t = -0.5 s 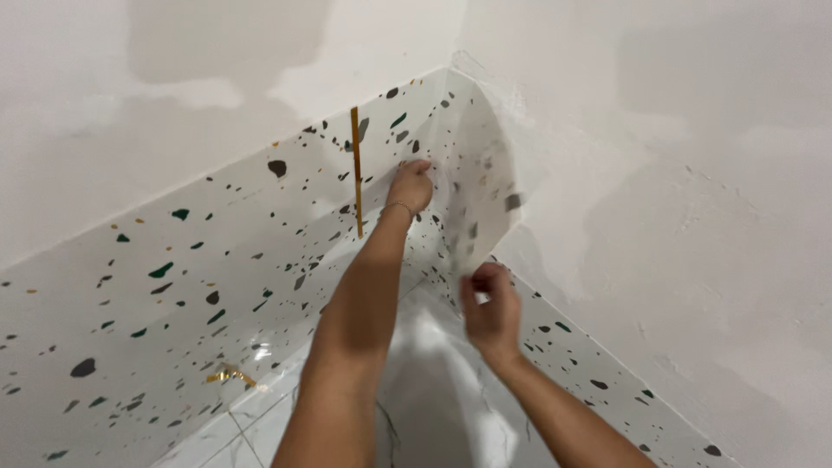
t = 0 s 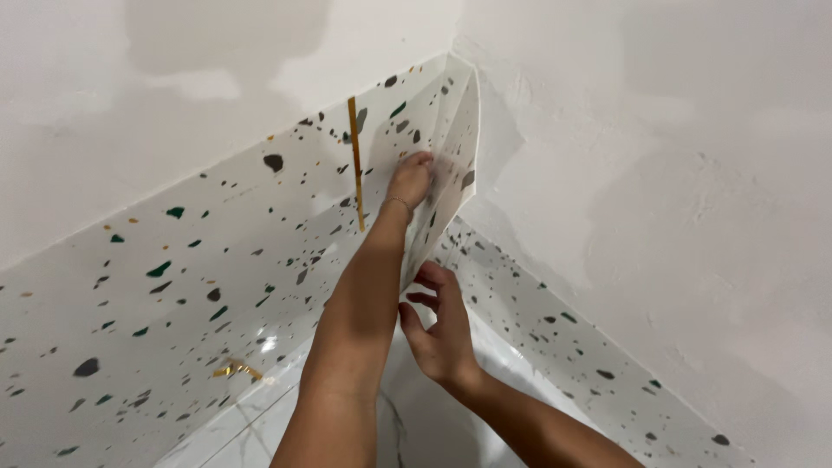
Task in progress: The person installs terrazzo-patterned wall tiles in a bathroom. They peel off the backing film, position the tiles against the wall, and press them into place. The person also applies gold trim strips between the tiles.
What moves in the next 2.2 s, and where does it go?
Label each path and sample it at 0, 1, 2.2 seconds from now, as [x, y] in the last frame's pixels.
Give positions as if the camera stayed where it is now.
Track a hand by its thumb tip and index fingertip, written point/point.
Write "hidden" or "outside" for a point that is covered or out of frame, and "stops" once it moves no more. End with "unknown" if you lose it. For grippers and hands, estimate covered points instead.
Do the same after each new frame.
terrazzo-patterned tile sheet: [442, 156] [469, 161] [474, 154]
left hand: [426, 166]/[433, 156] [444, 165]/[437, 161] [469, 221]/[453, 201]
right hand: [409, 307]/[423, 270] [483, 309]/[502, 260] [543, 263]/[569, 231]

